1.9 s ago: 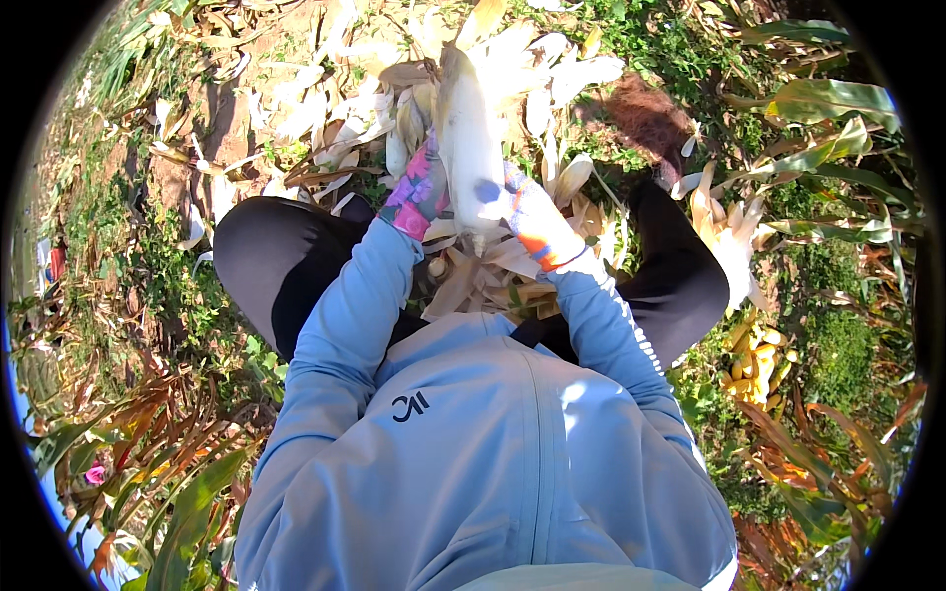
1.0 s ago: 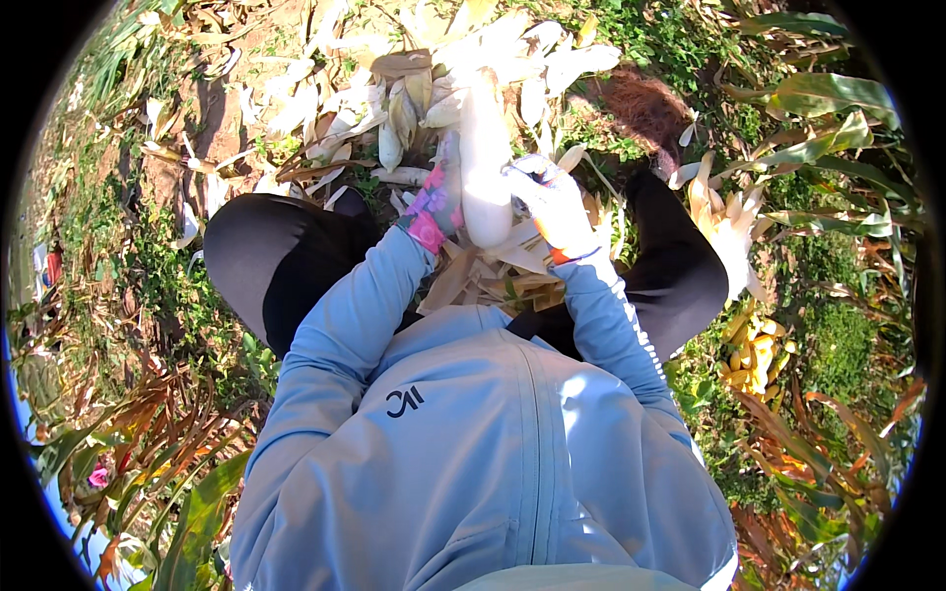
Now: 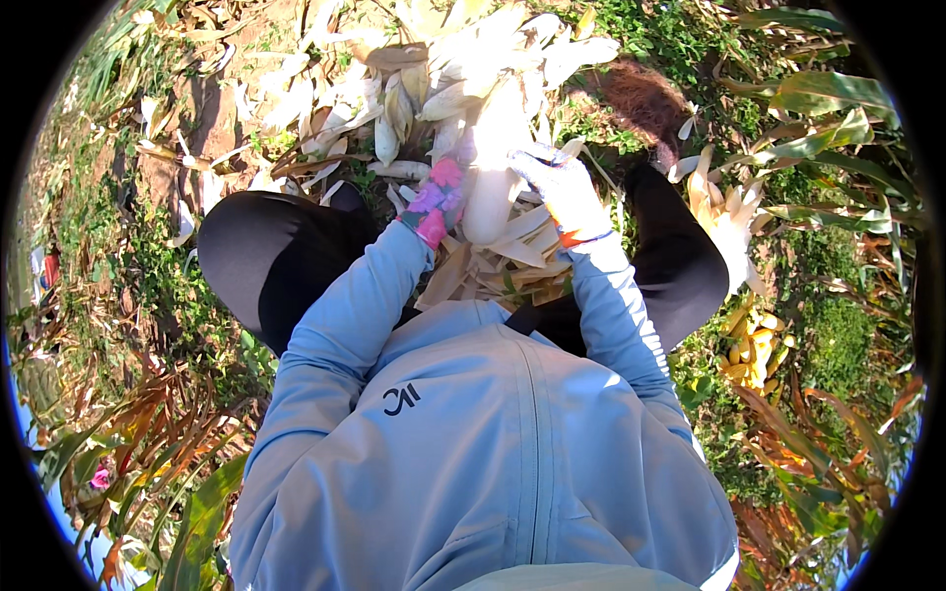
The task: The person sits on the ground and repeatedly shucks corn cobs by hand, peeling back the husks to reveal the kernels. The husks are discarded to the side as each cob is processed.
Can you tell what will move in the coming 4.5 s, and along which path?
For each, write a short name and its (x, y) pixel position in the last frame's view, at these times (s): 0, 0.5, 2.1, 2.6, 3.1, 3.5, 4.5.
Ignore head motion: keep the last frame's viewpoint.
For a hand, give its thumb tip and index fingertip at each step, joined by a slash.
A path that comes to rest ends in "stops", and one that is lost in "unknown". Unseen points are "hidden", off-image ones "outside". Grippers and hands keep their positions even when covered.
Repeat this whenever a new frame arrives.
ear of corn: (491, 163) (502, 178) (509, 202) (445, 148) (459, 148) (471, 153) (474, 137)
broad pale corn husk: hidden hidden (561, 197) (556, 124) (393, 168) (537, 95) (525, 121)
left hand: (474, 124)/(507, 139) (486, 133)/(519, 150) (474, 154)/(492, 156) (398, 123)/(418, 127) (443, 132)/(463, 132) (469, 129)/(484, 125) (456, 118)/(480, 114)
right hand: (518, 178)/(511, 165) (547, 200)/(545, 174) (568, 200)/(566, 164) (556, 174)/(569, 141) (448, 181)/(444, 170) (508, 150)/(491, 160) (529, 159)/(546, 123)

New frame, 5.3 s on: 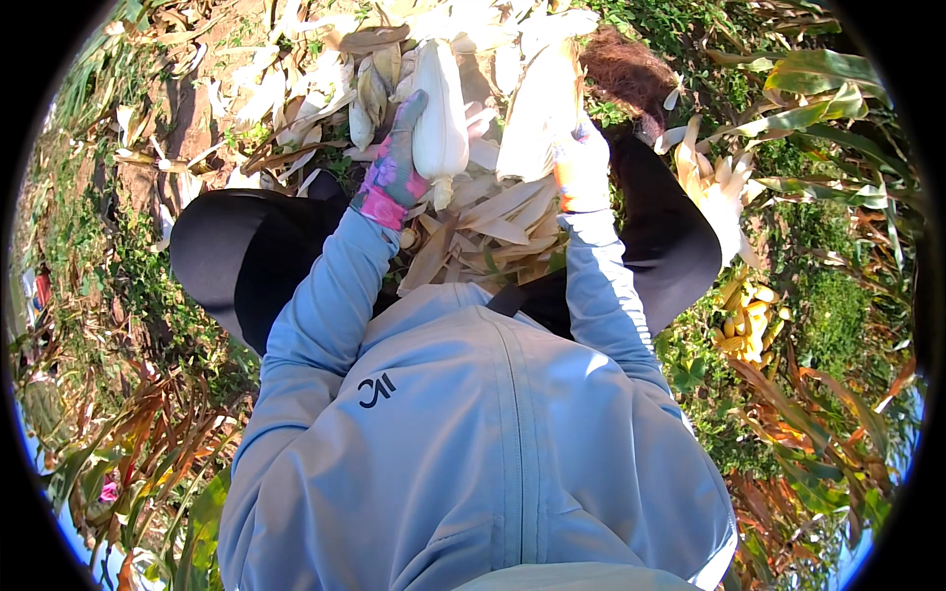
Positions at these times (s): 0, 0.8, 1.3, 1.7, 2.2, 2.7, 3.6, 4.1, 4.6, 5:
ear of corn: (439, 115) (433, 117) (428, 115) (421, 140) (424, 129) (461, 121) (463, 121) (456, 122) (509, 115) (587, 84)
broad pale corn husk: (540, 111) (523, 99) (498, 64) (601, 105) (689, 84) (726, 169) stops
short white husk strip: hidden hidden hidden hidden hidden hidden hidden hidden (456, 136) (500, 129)
small metal husking blade: hidden hidden hidden hidden hidden (645, 132) (509, 128) (496, 133) (520, 112) (537, 97)
left hand: (421, 93)/(456, 88) (418, 99)/(430, 97) (404, 100)/(428, 89) (397, 114)/(423, 106) (407, 109)/(437, 105) (432, 102)/(478, 102) (443, 116)/(465, 112) (433, 119)/(458, 121) (408, 101)/(440, 99) (460, 158)/(440, 114)
right hand: (551, 118)/(553, 106) (549, 126)/(552, 107) (504, 136)/(506, 127) (578, 111)/(582, 87) (722, 123)/(723, 104) (654, 124)/(648, 116) (490, 143)/(485, 141) (471, 142)/(484, 136) (513, 111)/(499, 110) (593, 70)/(579, 63)

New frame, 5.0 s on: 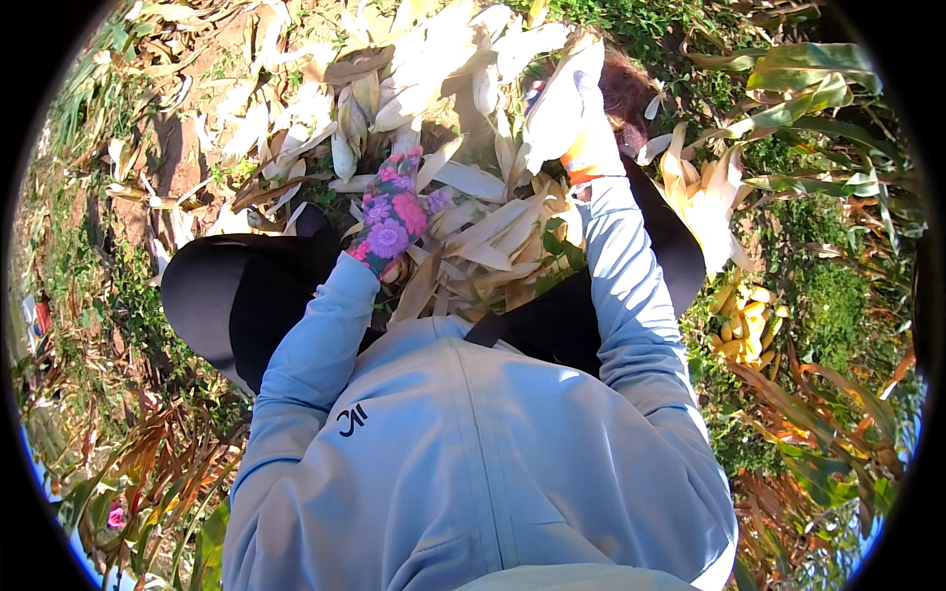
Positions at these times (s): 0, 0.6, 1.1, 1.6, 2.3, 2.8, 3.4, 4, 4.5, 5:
ear of corn: (562, 103) (487, 202) (409, 158) (429, 153) (427, 148) (433, 151) (443, 155) (443, 173) (451, 184) (420, 167)
small metal husking blade: (510, 122) (535, 99) (467, 152) (471, 157) (476, 157) (479, 154) (485, 143) (487, 146) hidden hidden
left hand: (438, 190)/(415, 147) (481, 214)/(485, 175) (367, 141)/(429, 137) (399, 145)/(426, 135) (416, 152)/(416, 130) (423, 154)/(415, 136) (442, 166)/(427, 134) (456, 177)/(450, 164) (427, 163)/(449, 160) (425, 157)/(440, 153)
right hand: (567, 89)/(553, 81) (580, 86)/(551, 89) (480, 142)/(467, 137) (451, 170)/(454, 161) (450, 173)/(450, 161) (463, 170)/(454, 161) (464, 153)/(464, 150) (469, 165)/(461, 157) (501, 167)/(494, 147) (485, 139)/(473, 115)

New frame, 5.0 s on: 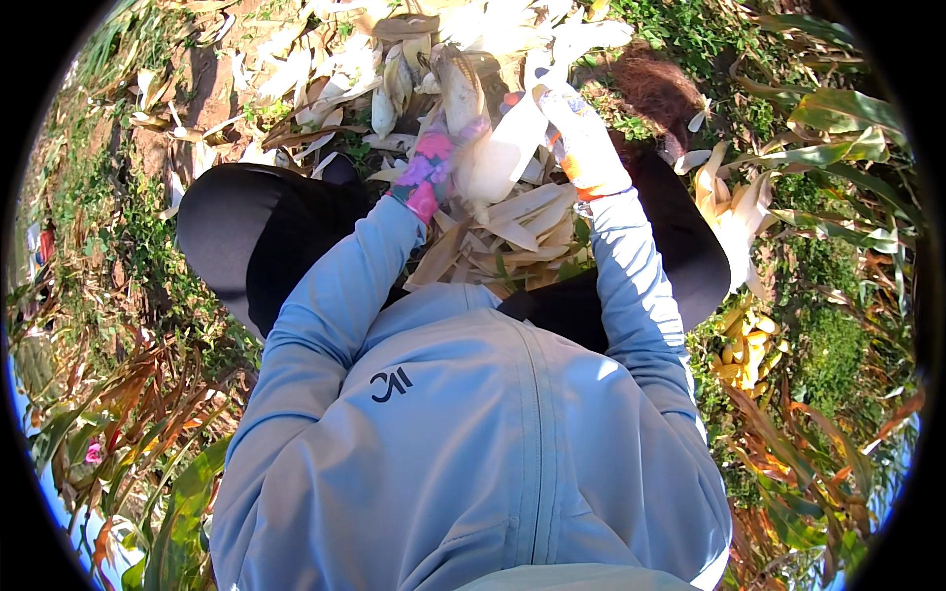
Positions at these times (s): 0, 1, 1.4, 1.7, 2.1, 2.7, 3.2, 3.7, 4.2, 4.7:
ear of corn: (470, 130) (461, 122) (476, 132) (481, 139) (498, 149) (480, 148) (463, 143) (438, 135) (422, 117) (450, 123)
thin cream husk leaf: hidden hidden hidden hidden hidden (538, 141) (529, 139) (470, 248) (549, 131) (555, 149)
left hand: (477, 122)/(490, 122) (432, 84)/(475, 87) (457, 95)/(505, 103) (452, 104)/(508, 114) (462, 100)/(509, 112) (454, 102)/(481, 109) (457, 107)/(466, 109) (406, 91)/(436, 96) (382, 63)/(450, 48) (424, 79)/(473, 69)
right hand: (543, 114)/(534, 90) (514, 152)/(504, 165) (514, 159)/(507, 156) (511, 154)/(509, 152) (532, 164)/(528, 153) (572, 153)/(563, 157) (537, 171)/(528, 168) (480, 289)/(474, 272) (537, 175)/(542, 146) (543, 154)/(565, 127)

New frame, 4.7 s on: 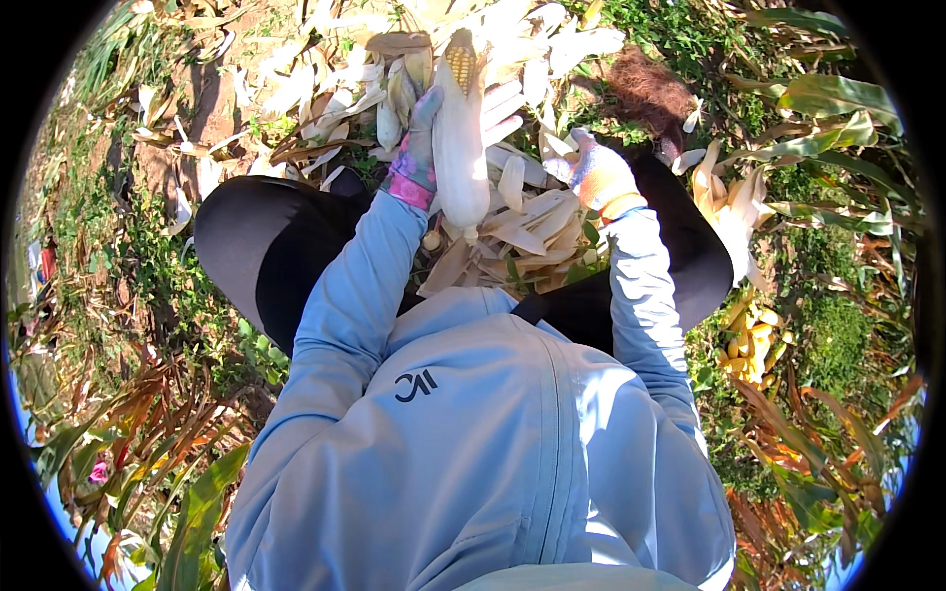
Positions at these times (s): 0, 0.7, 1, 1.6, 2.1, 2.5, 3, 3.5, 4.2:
ear of corn: (461, 133) (499, 146) (497, 150) (499, 154) (525, 169) (521, 180) (513, 172) (515, 175) (506, 184)
thin cream husk leaf: (560, 155) (578, 140) (576, 140) (575, 141) (576, 150) (573, 152) (575, 152) (572, 147) (578, 162)
left hand: (437, 91)/(480, 81) (475, 113)/(503, 111) (474, 117)/(500, 114) (489, 127)/(504, 120) (504, 141)/(517, 136) (511, 150)/(524, 143) (510, 151)/(522, 145) (507, 152)/(519, 144) (503, 152)/(511, 136)
right hand: (549, 160)/(568, 134) (517, 161)/(519, 150) (518, 167)/(514, 155) (520, 160)/(521, 155) (558, 167)/(553, 168) (561, 174)/(551, 174) (566, 168)/(561, 171) (551, 150)/(548, 150) (579, 147)/(562, 155)

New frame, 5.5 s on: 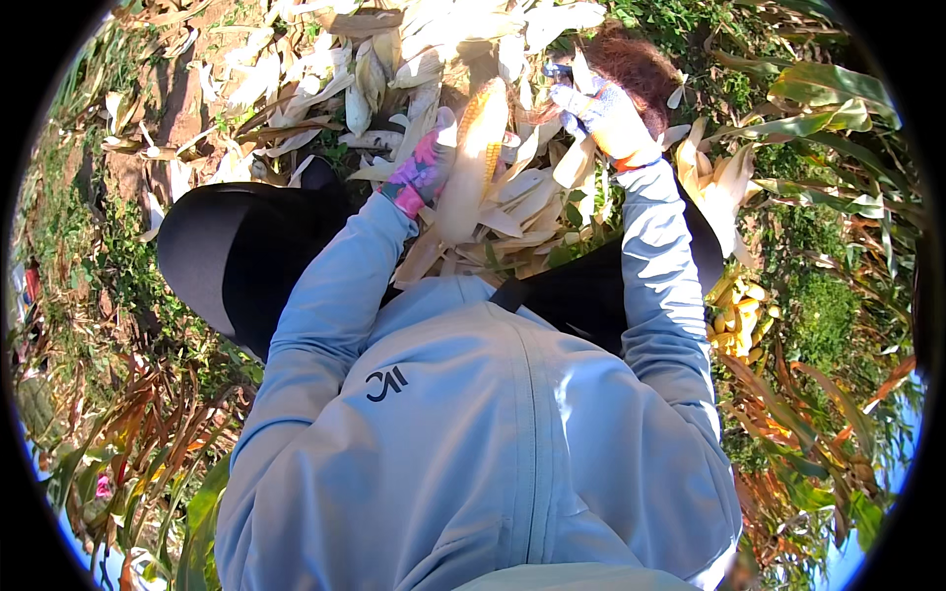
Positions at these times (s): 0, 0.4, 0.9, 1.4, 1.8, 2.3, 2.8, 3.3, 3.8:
ear of corn: (473, 160) (472, 175) (465, 175) (463, 176) (519, 167) (519, 166) (515, 177) (491, 145) (475, 127)
thin cream husk leaf: (575, 155) (553, 170) (568, 175) (593, 165) (617, 169) (590, 73) (513, 128) (602, 92) (680, 80)
tuft of brown corn silk: hidden (523, 145) (520, 140) (555, 118) (539, 126) (559, 91) (507, 142) (563, 61) (626, 52)
small metal husking blade: (556, 69) (543, 81) (526, 97) hidden hidden hidden hidden hidden hidden
left hand: (452, 109)/(497, 129) (433, 107)/(503, 141) (426, 108)/(499, 141) (466, 146)/(499, 157) (518, 166)/(509, 111) (527, 187)/(501, 112) (521, 184)/(491, 114) (506, 156)/(464, 105) (487, 134)/(444, 95)
right hand: (558, 93)/(550, 87) (533, 122)/(517, 106) (543, 138)/(526, 119) (574, 98)/(570, 92) (560, 134)/(547, 103) (571, 96)/(582, 83) (515, 154)/(521, 126) (561, 35)/(565, 38) (638, 26)/(655, 45)

